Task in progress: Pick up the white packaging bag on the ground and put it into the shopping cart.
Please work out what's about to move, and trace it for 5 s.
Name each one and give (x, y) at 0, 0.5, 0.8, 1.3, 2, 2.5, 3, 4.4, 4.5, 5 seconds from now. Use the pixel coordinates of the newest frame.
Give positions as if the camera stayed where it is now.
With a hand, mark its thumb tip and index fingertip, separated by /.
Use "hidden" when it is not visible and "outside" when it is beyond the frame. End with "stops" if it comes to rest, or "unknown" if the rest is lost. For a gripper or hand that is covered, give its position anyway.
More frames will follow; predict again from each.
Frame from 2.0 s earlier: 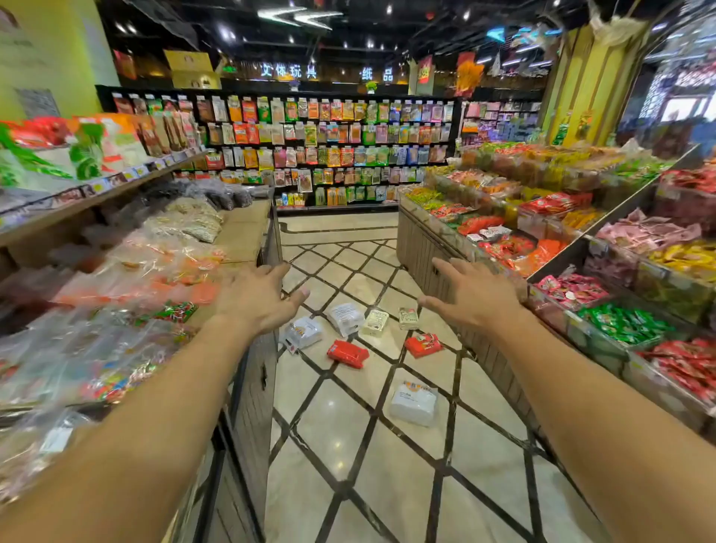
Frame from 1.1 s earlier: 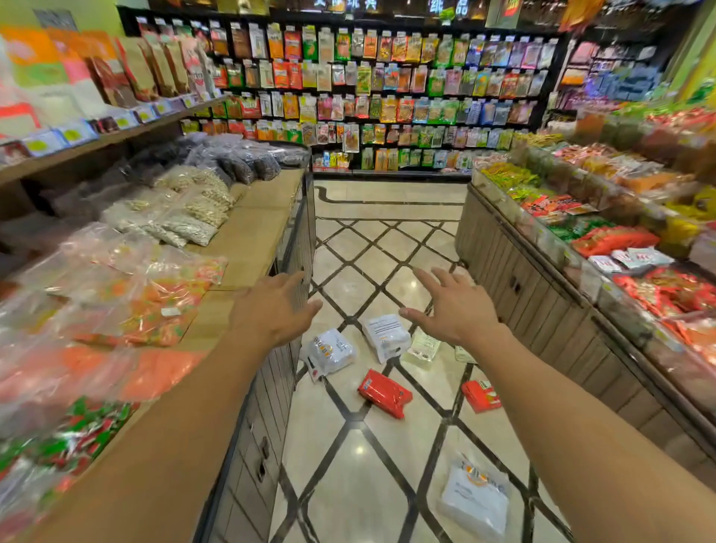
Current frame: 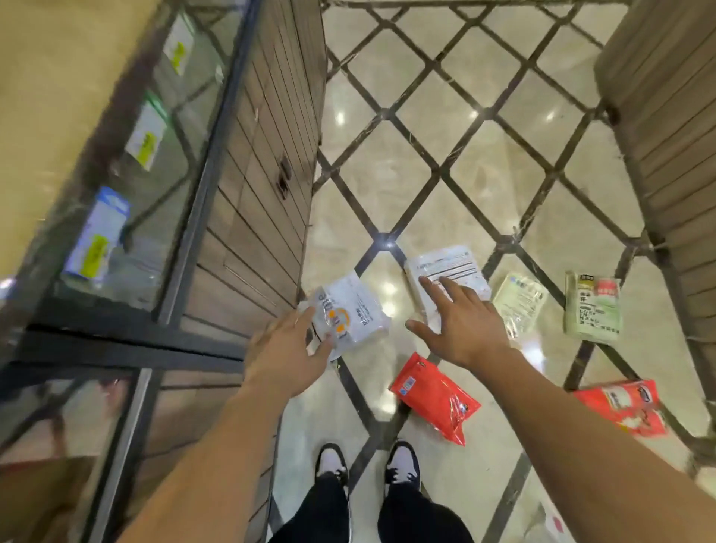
white bag with orange logo: (347, 313) (347, 313) (348, 314) (365, 329) hidden hidden hidden hidden hidden hidden
left hand: (330, 333)/(312, 303) (342, 307)/(332, 288) (346, 298)/(335, 273) (357, 311)/(331, 291) unknown
right hand: (408, 317)/(424, 273) (369, 320)/(387, 302) (363, 318)/(393, 316) (381, 313)/(408, 312) unknown

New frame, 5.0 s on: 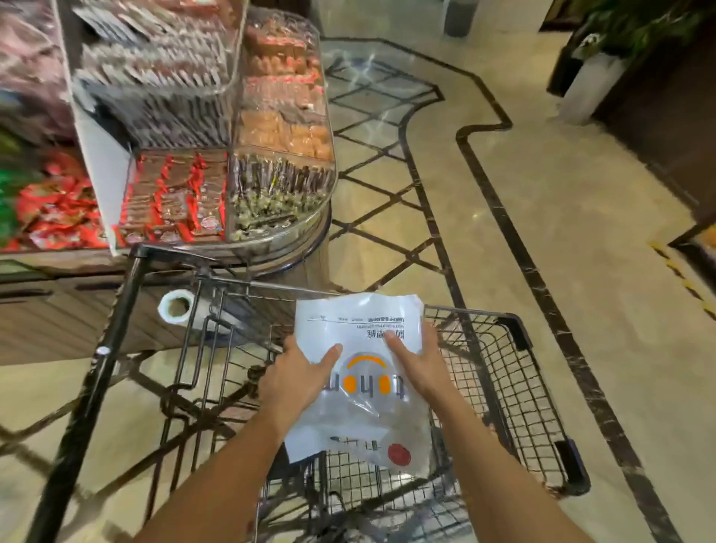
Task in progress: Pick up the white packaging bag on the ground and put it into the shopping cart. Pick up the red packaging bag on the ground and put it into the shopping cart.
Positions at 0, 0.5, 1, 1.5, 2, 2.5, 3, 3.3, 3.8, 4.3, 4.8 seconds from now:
white bag with orange logo: (360, 381) (364, 395) (359, 396) (356, 385) (335, 450) hidden hidden hidden hidden hidden hidden
left hand: (339, 341)/(294, 342) (347, 369)/(315, 372) (337, 379)/(310, 372) (328, 356)/(304, 341) outside unknown
right hand: (383, 333)/(402, 323) (380, 362)/(400, 354) (366, 367)/(388, 358) (365, 347)/(388, 334) (157, 285)/(188, 228) unknown

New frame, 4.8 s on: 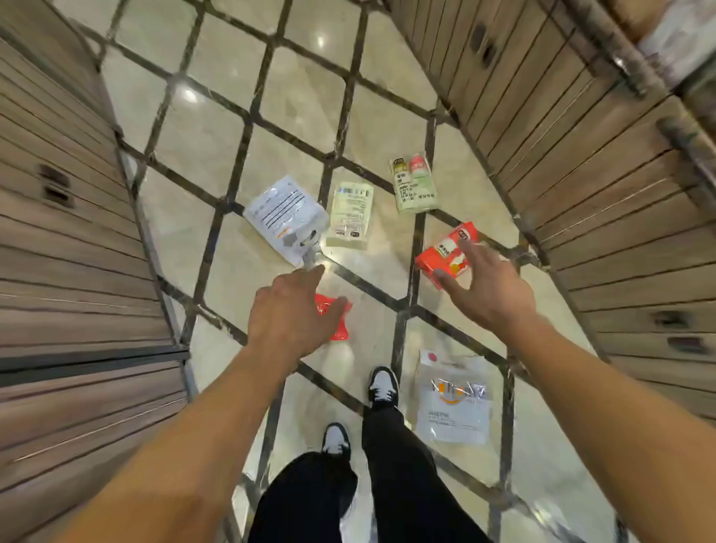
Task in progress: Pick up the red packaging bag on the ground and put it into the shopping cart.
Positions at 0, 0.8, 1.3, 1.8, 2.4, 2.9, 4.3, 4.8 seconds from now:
red bag with barcode side showing: (331, 317) (331, 317) (317, 315) (333, 306) (341, 292) (360, 275) hidden hidden
red bag of cups with cartoon figures: (447, 254) (450, 257) (445, 259) (424, 257) (409, 268) (441, 276) hidden hidden
left hand: (341, 295)/(320, 265) (325, 317)/(337, 271) (328, 317)/(333, 301) (349, 308)/(350, 290) (355, 293)/(348, 272) (368, 280)/(350, 255) unknown
right hand: (437, 264)/(461, 235) (435, 262)/(454, 264) (425, 265)/(444, 272) (407, 265)/(434, 260) (396, 269)/(426, 262) (430, 281)/(470, 262) unknown

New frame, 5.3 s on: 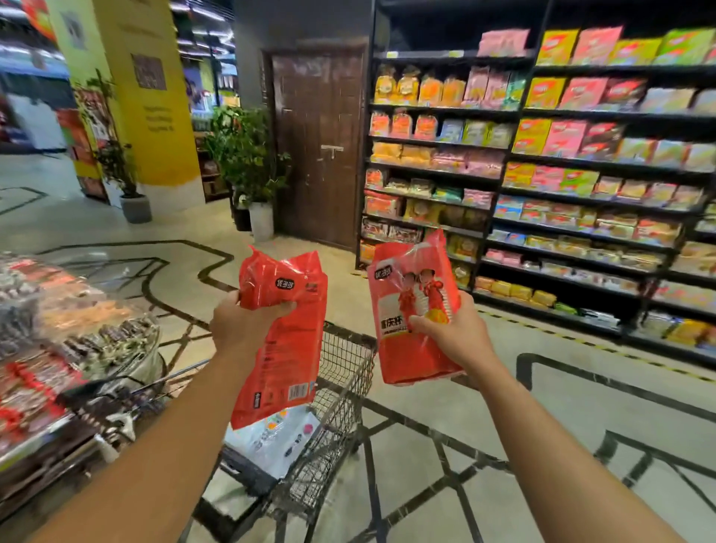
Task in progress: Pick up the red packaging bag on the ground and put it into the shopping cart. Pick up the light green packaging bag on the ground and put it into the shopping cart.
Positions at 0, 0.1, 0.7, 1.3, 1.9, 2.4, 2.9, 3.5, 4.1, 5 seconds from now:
red bag with barcode side showing: (280, 336) (292, 328) (315, 281) (285, 320) (302, 369) (302, 380) (295, 384) (290, 365) (290, 365) hidden
red bag of cups with cartoon figures: (415, 311) (419, 298) (381, 256) (326, 290) (321, 344) (316, 358) (310, 359) (313, 331) hidden hidden
left hand: (294, 300)/(268, 298) (305, 292)/(279, 294) (320, 258)/(294, 267) (282, 305)/(266, 311) (298, 357)/(288, 368) (290, 366)/(282, 381) (281, 372)/(268, 389) (277, 353)/(254, 367) (222, 387)/(161, 427) unknown
right hand: (405, 318)/(436, 293) (410, 303)/(437, 285) (376, 262)/(388, 251) (327, 297)/(330, 286) (326, 350)/(329, 337) (317, 357)/(324, 353) (311, 358)/(318, 348) (295, 333)/(288, 324) (218, 320)/(181, 300) unknown

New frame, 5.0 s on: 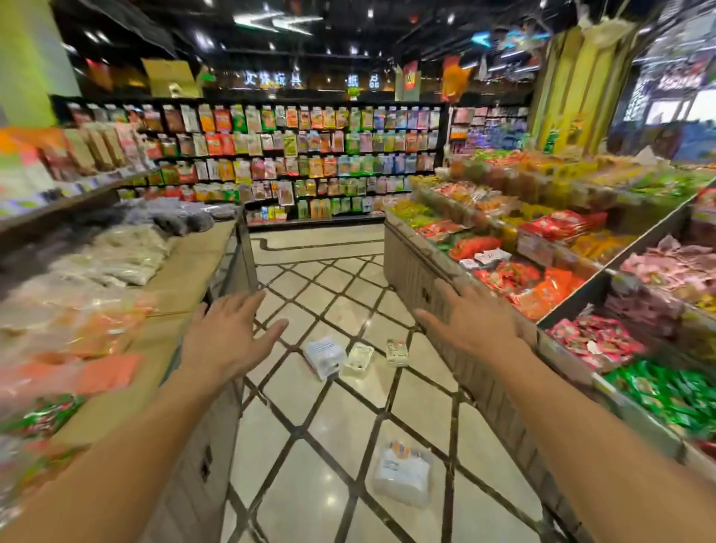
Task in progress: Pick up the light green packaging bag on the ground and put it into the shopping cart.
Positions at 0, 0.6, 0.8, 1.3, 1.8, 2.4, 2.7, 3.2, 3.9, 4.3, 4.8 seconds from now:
light green bag with barcode side showing: (359, 359) (359, 359) (359, 359) (359, 359) (359, 359) (359, 359) (359, 359) (357, 361) (364, 363) (365, 357) (368, 333)
light green 'Luck in Hand' bag of cups: (397, 352) (397, 352) (397, 352) (397, 352) (397, 352) (397, 352) (397, 352) (394, 352) (394, 358) (390, 351) (392, 336)
left hand: (286, 317)/(264, 287) (266, 245)/(253, 234) (275, 230)/(265, 221) (315, 222)/(307, 215) (339, 233)/(332, 234) (357, 291)/(353, 292) (362, 332)/(358, 334) (359, 352)/(354, 343) (371, 353)/(357, 358) (371, 349)/(360, 348) (373, 331)/(366, 321)
right hand: (413, 304)/(437, 276) (347, 241)/(367, 229) (350, 225)/(370, 216) (366, 222)/(381, 217) (376, 238)/(388, 235) (379, 288)/(388, 292) (382, 326)/(390, 330) (396, 345)/(406, 345) (387, 356)/(404, 352) (385, 346)/(398, 339) (387, 332)/(403, 325)

